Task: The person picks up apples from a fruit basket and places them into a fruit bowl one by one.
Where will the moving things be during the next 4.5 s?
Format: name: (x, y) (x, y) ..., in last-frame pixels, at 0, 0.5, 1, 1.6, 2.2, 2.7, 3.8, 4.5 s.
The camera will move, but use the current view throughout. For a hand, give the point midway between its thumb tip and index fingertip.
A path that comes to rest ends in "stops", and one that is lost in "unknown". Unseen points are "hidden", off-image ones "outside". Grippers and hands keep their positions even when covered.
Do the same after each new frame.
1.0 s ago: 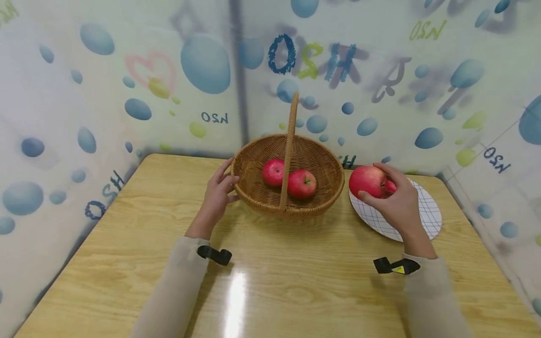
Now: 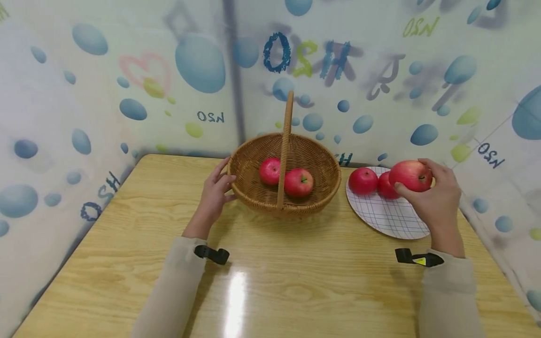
red apple: (410, 177) (429, 184) (429, 193) (424, 198) stops
right hand: (405, 170) (423, 176) (426, 186) (421, 192) (418, 190) (420, 190) (406, 169) (340, 164)

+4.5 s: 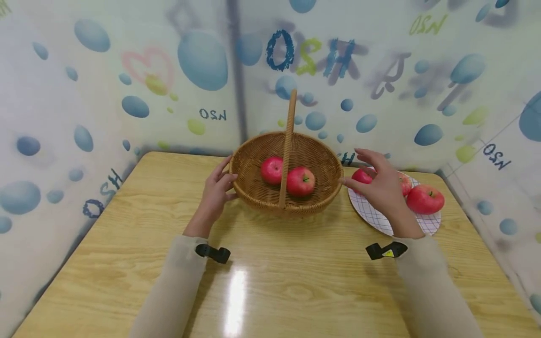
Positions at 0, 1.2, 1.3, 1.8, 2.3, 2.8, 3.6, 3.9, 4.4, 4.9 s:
red apple: (301, 182) (299, 181) (299, 181) (300, 181) (301, 177) (315, 171) (365, 186) (375, 188) (378, 195) (379, 201)
right hand: (343, 164) (289, 174) (288, 175) (287, 178) (291, 173) (309, 164) (362, 177) (370, 179) (369, 190) (369, 195)

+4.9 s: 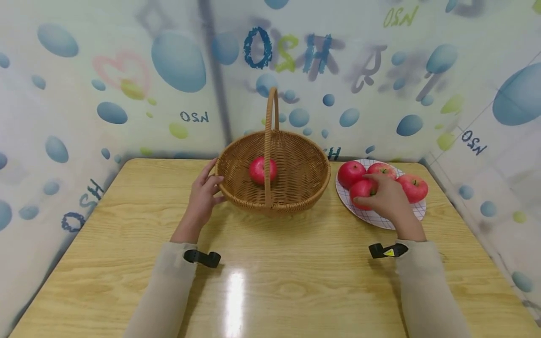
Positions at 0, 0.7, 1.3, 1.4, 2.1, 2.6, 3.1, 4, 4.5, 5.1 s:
right hand: (355, 189) (355, 187) (358, 183) (360, 181) (345, 168) (297, 164) (272, 165) (259, 161) (253, 159) (252, 165)

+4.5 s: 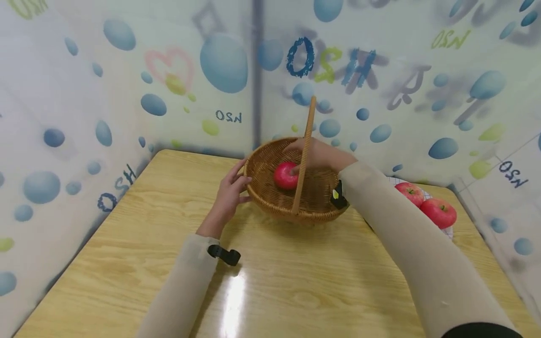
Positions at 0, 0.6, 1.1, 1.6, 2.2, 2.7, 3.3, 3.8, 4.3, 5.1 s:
red apple: (287, 176) (286, 176) (286, 176) (286, 175) (294, 164) (319, 161) (355, 172) (388, 195) (422, 213) (429, 224)
right hand: (283, 163) (279, 169) (275, 174) (274, 174) (285, 162) (307, 160) (347, 168) (382, 190) (418, 205) (423, 218)

